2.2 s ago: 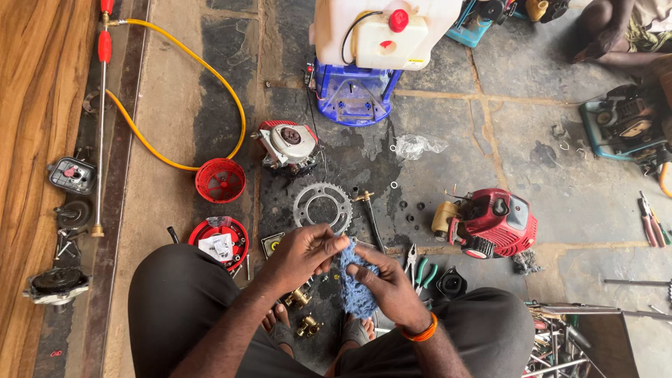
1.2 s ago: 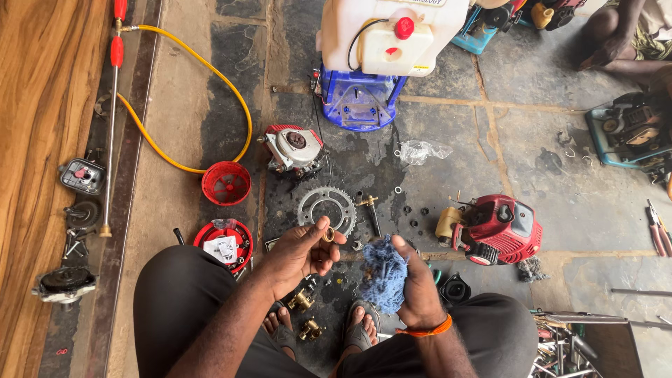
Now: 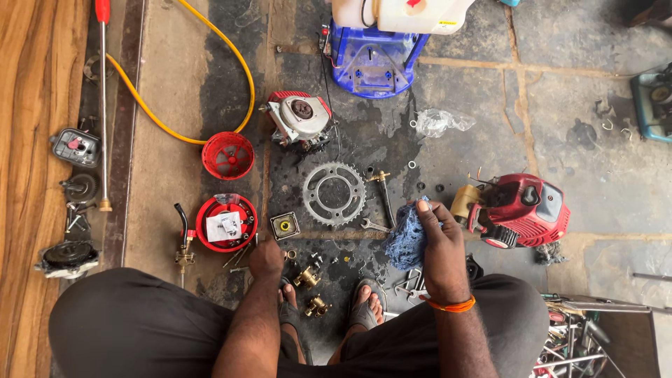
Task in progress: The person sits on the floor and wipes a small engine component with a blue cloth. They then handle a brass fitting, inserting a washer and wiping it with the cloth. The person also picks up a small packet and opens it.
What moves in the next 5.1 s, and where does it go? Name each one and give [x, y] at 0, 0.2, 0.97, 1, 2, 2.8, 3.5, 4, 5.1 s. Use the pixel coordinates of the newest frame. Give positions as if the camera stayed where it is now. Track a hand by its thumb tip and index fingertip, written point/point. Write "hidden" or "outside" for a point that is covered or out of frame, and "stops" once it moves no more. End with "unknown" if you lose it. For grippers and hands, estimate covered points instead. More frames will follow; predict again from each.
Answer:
blue cloth: [406, 239] [408, 234] [407, 221] [410, 223] [394, 228] [357, 267] [374, 235] [359, 252] [403, 245]
small brass ring: [285, 248] [283, 254] [275, 271] stops
square metal cover with yellow center: [285, 225] [285, 225] [285, 225] [285, 225] [289, 177] [366, 225] [365, 219] hidden [346, 225]
left hand: [285, 248]/[270, 240] [283, 243]/[263, 237] [285, 203]/[270, 203] [283, 210]/[258, 205] [309, 183]/[274, 168] [352, 200]/[381, 219] [356, 206]/[374, 220] [347, 210]/[358, 222] [335, 185]/[372, 206]
right hand: [424, 204]/[412, 208] [427, 202]/[414, 207] [415, 205]/[407, 197] [424, 202]/[412, 196] [400, 206]/[399, 202] [343, 258]/[351, 245] [366, 232]/[372, 223] [362, 251]/[350, 229] [389, 232]/[381, 217]

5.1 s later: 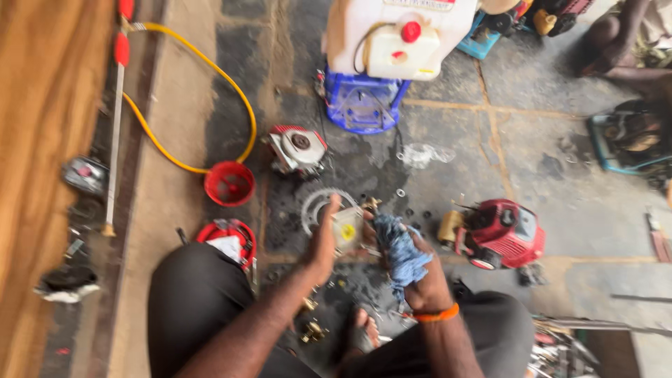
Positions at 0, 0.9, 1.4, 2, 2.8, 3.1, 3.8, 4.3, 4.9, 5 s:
blue cloth: [400, 252] [370, 247] [376, 270] [342, 245] [370, 226] [340, 258] [364, 233] [413, 253] [355, 293] [367, 289]
left hand: [335, 195]/[370, 215] [328, 194]/[361, 223] [336, 201]/[369, 221] [311, 190]/[350, 208] [343, 208]/[366, 221] [311, 194]/[357, 216] [342, 208]/[351, 212] [328, 201]/[367, 220] [347, 216]/[360, 221] [353, 227]/[362, 223]
right hand: [387, 239]/[379, 226] [379, 267]/[370, 234] [384, 247]/[370, 240] [348, 274]/[330, 258] [400, 215]/[378, 204] [346, 282]/[341, 263] [373, 247]/[373, 224] [421, 245]/[413, 230] [353, 274]/[346, 252] [360, 273]/[349, 253]

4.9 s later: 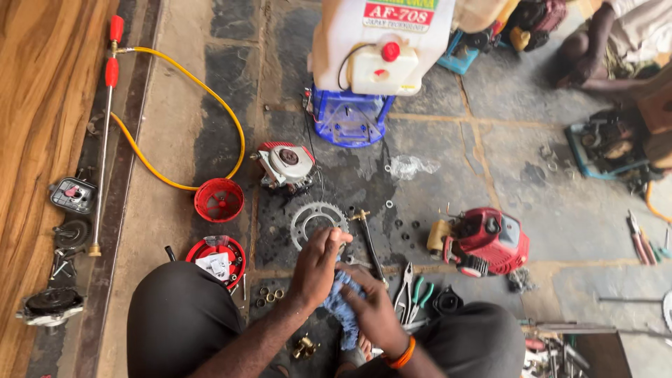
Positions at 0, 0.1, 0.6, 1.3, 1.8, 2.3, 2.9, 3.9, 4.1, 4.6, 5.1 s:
blue cloth: [342, 305] [354, 300] [349, 305] [386, 278] [367, 250] [346, 239] [338, 255] [344, 293] [376, 243] [357, 253] [355, 241]
square metal cover with yellow center: hidden hidden hidden [327, 238] [351, 235] [349, 234] [346, 233] [341, 240] [343, 251] [326, 244] [332, 253]
left hand: [333, 228]/[347, 234] [339, 238]/[348, 235] [341, 231]/[350, 229] [302, 200]/[340, 210] [318, 218]/[345, 217] [340, 226]/[366, 226] [325, 212]/[359, 219] [314, 207]/[356, 224] [320, 211]/[361, 230] [294, 200]/[345, 222] [316, 215]/[352, 225]
right hand: [340, 286]/[333, 265] [347, 285]/[336, 265] [345, 291]/[333, 265] [392, 256]/[378, 252] [345, 258]/[365, 237] [349, 255]/[354, 232] [340, 274]/[338, 254] [353, 261]/[347, 259] [381, 236]/[382, 224] [363, 274]/[363, 252] [357, 259]/[360, 230]

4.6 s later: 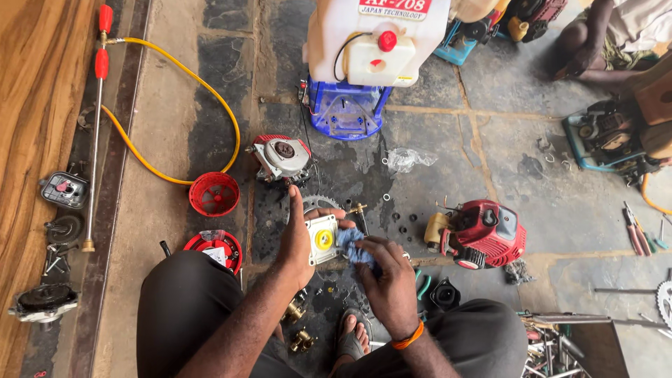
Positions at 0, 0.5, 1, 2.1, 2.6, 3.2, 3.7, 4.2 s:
blue cloth: [355, 247] [353, 235] [379, 233] [394, 230] [330, 262] [345, 249] [345, 264] [359, 242]
square metal cover with yellow center: [323, 238] [329, 248] [335, 256] [352, 243] [338, 227] [341, 223] [344, 221] [340, 228]
left hand: [290, 194]/[342, 216] [312, 209]/[349, 219] [313, 201]/[361, 229] [340, 228]/[350, 233] [331, 220]/[332, 218] [334, 223]/[332, 217] [341, 227]/[340, 216] [334, 222]/[334, 219]
right hand: [360, 268]/[360, 246] [354, 253]/[357, 224] [389, 234]/[386, 225] [381, 228]/[384, 219] [333, 275]/[327, 251] [344, 264]/[347, 236] [346, 270]/[344, 243] [357, 246]/[354, 236]

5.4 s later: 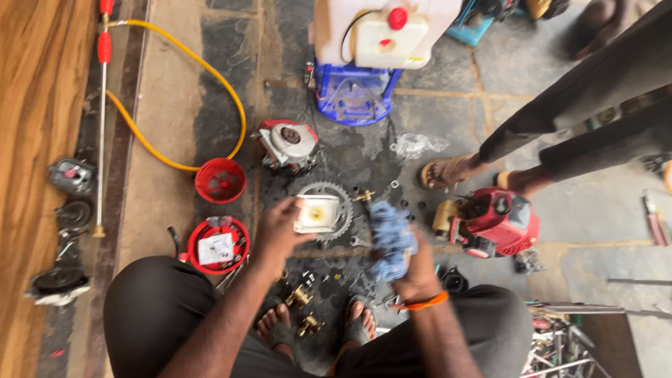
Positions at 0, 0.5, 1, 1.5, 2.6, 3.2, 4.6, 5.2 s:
blue cloth: [391, 240] [384, 243] [387, 231] [449, 222] [469, 232] [417, 225] [374, 246] [379, 248]
square metal cover with yellow center: [316, 213] [256, 276] [256, 279] hidden hidden hidden hidden hidden
metal pump housing with shaft: outside outside outside outside [458, 177] [325, 203] [343, 218] [346, 216]
left hand: [300, 203]/[308, 205] [252, 256]/[250, 255] [250, 239]/[243, 249] [425, 113]/[422, 130] [432, 156]/[454, 169] [315, 194]/[324, 194] [344, 216]/[343, 203] [347, 219]/[348, 209]
right hand: [404, 220]/[388, 221] [396, 221]/[380, 219] [403, 215]/[384, 212] [476, 198]/[459, 193] [468, 235]/[474, 213] [409, 227]/[430, 229] [401, 275]/[380, 237] [396, 277]/[377, 237]

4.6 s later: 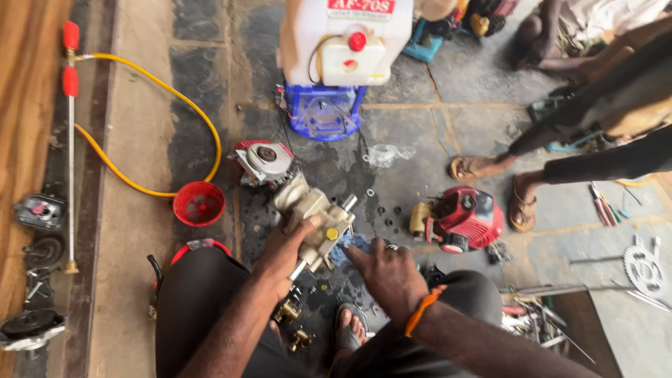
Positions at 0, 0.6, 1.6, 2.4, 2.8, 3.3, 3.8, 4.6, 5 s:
blue cloth: [348, 248] [352, 249] [323, 294] [348, 258] [343, 267] [332, 298] [349, 296] [324, 286] [344, 243]
left hand: [316, 220]/[315, 209] [319, 224]/[320, 215] [312, 222]/[317, 218] [315, 226]/[323, 228] [319, 233]/[321, 225] [313, 228]/[320, 222] [325, 234]/[321, 216] [310, 229]/[312, 224] [302, 218]/[318, 228]
right hand: [375, 273]/[352, 239] [370, 276]/[349, 238] [335, 313]/[336, 264] [348, 289]/[353, 254] [329, 295]/[344, 264] [335, 314]/[346, 274] [373, 289]/[345, 298] [332, 310]/[316, 276] [367, 271]/[353, 242]

